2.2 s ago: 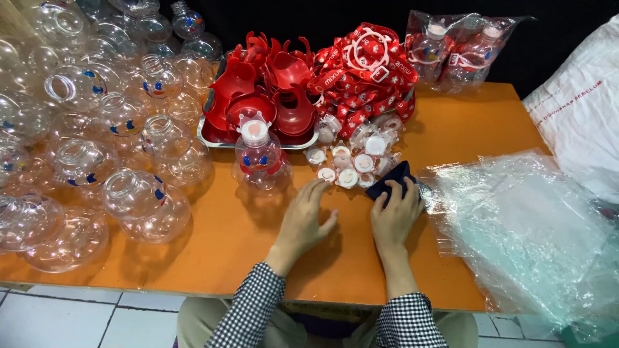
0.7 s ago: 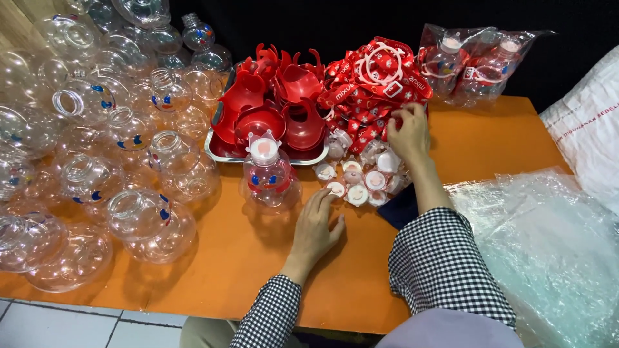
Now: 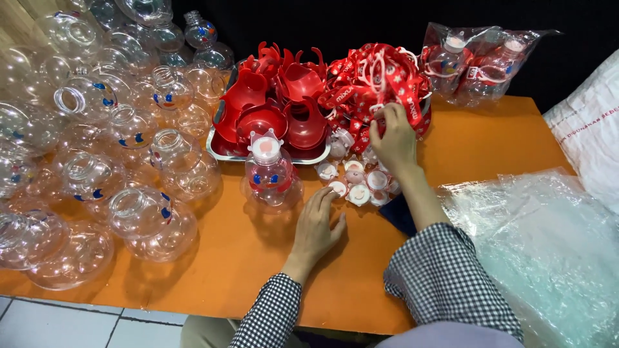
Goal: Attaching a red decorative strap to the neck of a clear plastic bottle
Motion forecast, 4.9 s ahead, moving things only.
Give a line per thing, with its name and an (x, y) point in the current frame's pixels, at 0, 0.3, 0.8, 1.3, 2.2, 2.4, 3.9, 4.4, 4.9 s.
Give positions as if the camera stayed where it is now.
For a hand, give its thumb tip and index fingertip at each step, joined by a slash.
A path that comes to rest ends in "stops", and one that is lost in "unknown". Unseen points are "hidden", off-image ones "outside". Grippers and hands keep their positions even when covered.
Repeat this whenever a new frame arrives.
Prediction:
red printed strap with white ring and buckle: (383, 102) (382, 156) (376, 205) (365, 224) (357, 236) (357, 235) (343, 250) (330, 235) (343, 238)
left hand: (342, 216)/(337, 196) (342, 210)/(326, 183) (351, 233)/(357, 220) (360, 266)/(359, 245) (353, 258)/(352, 254) (350, 247)/(354, 242) (276, 225)/(274, 225) (238, 209)/(231, 206) (263, 226)/(263, 228)
right hand: (371, 124)/(374, 118) (365, 182)/(365, 174) (350, 252)/(345, 244) (377, 216)/(376, 207) (356, 250)/(353, 223) (363, 227)/(361, 218) (431, 215)/(427, 205) (424, 219)/(420, 205) (431, 217)/(428, 212)

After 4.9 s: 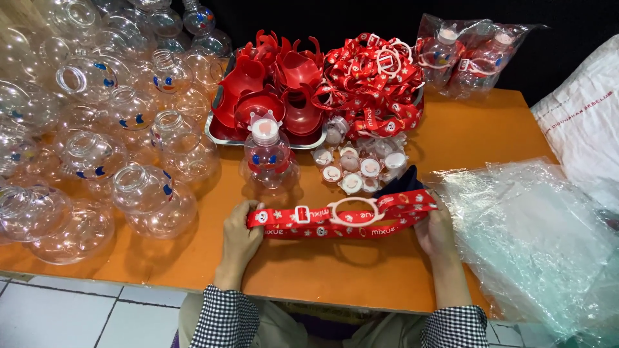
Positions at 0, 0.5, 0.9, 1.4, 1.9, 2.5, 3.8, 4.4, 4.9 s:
red printed strap with white ring and buckle: (339, 216) (325, 224) (321, 225) (327, 223) stops
left hand: (261, 206)/(261, 208) (258, 229)/(254, 205) (289, 227)/(291, 214) (302, 223)/(300, 218) (302, 234)/(295, 206) (304, 221)/(298, 219) (288, 215)/(282, 227) (293, 216)/(286, 229) (296, 220)/(299, 209)
right hand: (422, 201)/(420, 196) (384, 227)/(378, 210) (329, 243)/(327, 227) (346, 229)/(342, 220) (297, 239)/(293, 221) (306, 229)/(309, 205) (316, 225)/(319, 207) (320, 227)/(327, 209) (320, 227)/(323, 205)

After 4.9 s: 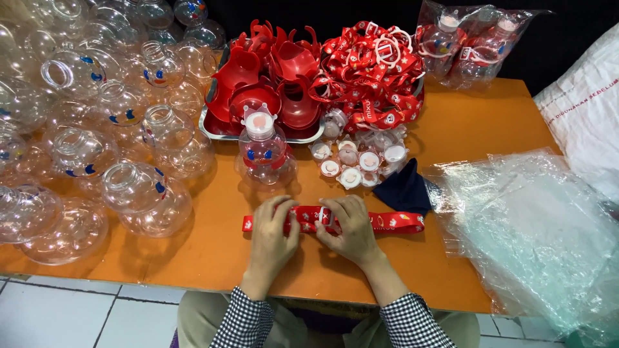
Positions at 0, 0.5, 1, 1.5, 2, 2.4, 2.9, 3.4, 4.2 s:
left hand: (293, 216)/(296, 205) (316, 232)/(320, 200) (309, 230)/(305, 223) (293, 225)/(302, 215) (294, 220)/(296, 212) (304, 220)/(302, 221) (316, 234)/(315, 221) (309, 237)/(307, 215) (329, 250)/(334, 207)
right hand: (318, 223)/(321, 201) (315, 225)/(320, 204) (310, 236)/(315, 209) (321, 242)/(318, 198) (361, 212)/(355, 202) (334, 242)/(318, 202) (313, 239)/(315, 227) (350, 235)/(343, 225) (327, 246)/(321, 218)

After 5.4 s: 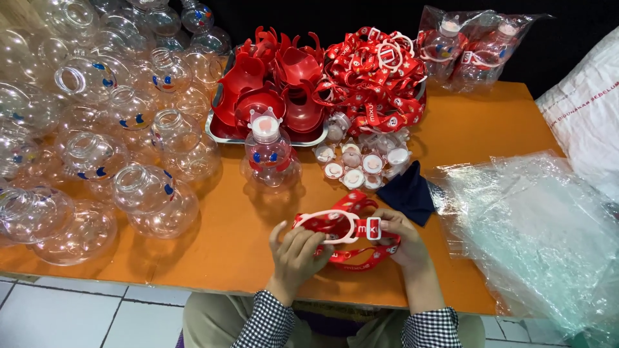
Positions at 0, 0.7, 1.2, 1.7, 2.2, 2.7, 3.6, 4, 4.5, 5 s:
red printed strap with white ring and buckle: (346, 230) (342, 229) (339, 223) (335, 219) (336, 222) (336, 229) (326, 217) (330, 211) (329, 217) (331, 222)
left hand: (329, 240)/(324, 237) (310, 229)/(301, 224) (264, 214)/(251, 211) (255, 215)/(247, 205) (355, 252)/(343, 206) (350, 220)/(355, 211) (294, 188)/(302, 180) (295, 191)/(299, 186) (318, 199)/(325, 195) (333, 223)/(350, 214)
right hand: (380, 225)/(368, 227) (386, 212)/(381, 212) (404, 192)/(400, 198) (422, 196)/(417, 198) (391, 201)/(381, 199) (376, 215)/(372, 207) (384, 212)/(375, 210) (411, 200)/(400, 187) (359, 225)/(353, 200) (348, 223)/(331, 209)

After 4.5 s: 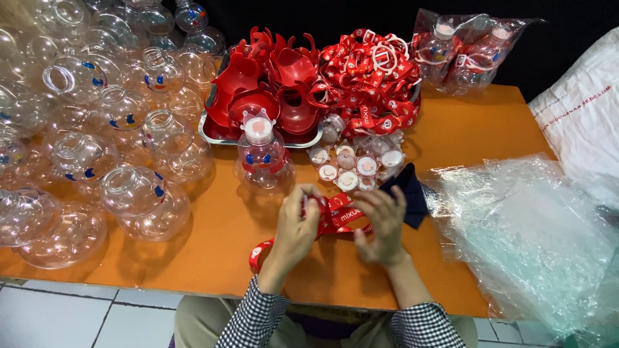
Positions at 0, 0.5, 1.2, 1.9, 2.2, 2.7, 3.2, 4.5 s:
red printed strap with white ring and buckle: (324, 220) (326, 226) (326, 226) (322, 235) (325, 236) (329, 242) (326, 240) (321, 241)
left hand: (313, 202)/(320, 199) (328, 227)/(345, 218) (287, 217)/(300, 201) (271, 208)/(280, 198) (276, 212)/(289, 206) (301, 215)/(295, 216) (292, 202)/(282, 222) (281, 205)/(279, 229)
right hand: (354, 229)/(348, 203) (343, 226)/(326, 212) (375, 213)/(372, 223) (348, 235)/(352, 220) (353, 223)/(357, 231) (358, 217)/(360, 225) (353, 237)/(350, 210) (350, 233)/(350, 219)

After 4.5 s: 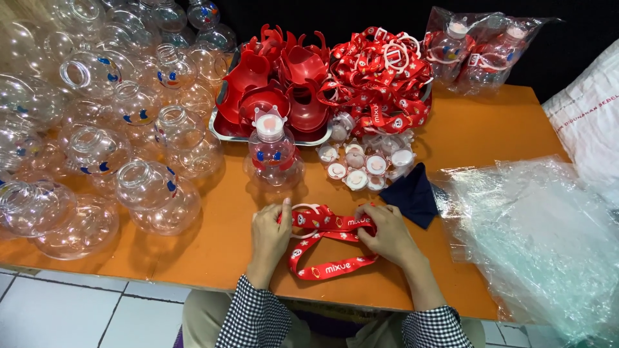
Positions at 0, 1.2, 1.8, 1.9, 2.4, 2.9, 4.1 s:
red printed strap with white ring and buckle: (329, 239) (348, 230) (343, 230) (345, 230) (339, 223) (330, 206) (340, 208)
left hand: (290, 202)/(288, 226) (309, 223)/(312, 211) (360, 236)/(364, 211) (358, 224)/(355, 209) (312, 196)/(309, 209) (256, 179)/(265, 203) (267, 208)/(271, 219)
right hand: (358, 231)/(358, 217) (394, 214)/(385, 214) (380, 225)/(387, 230) (380, 223)/(388, 231) (380, 211)/(388, 226) (406, 200)/(414, 209) (417, 205)/(411, 179)

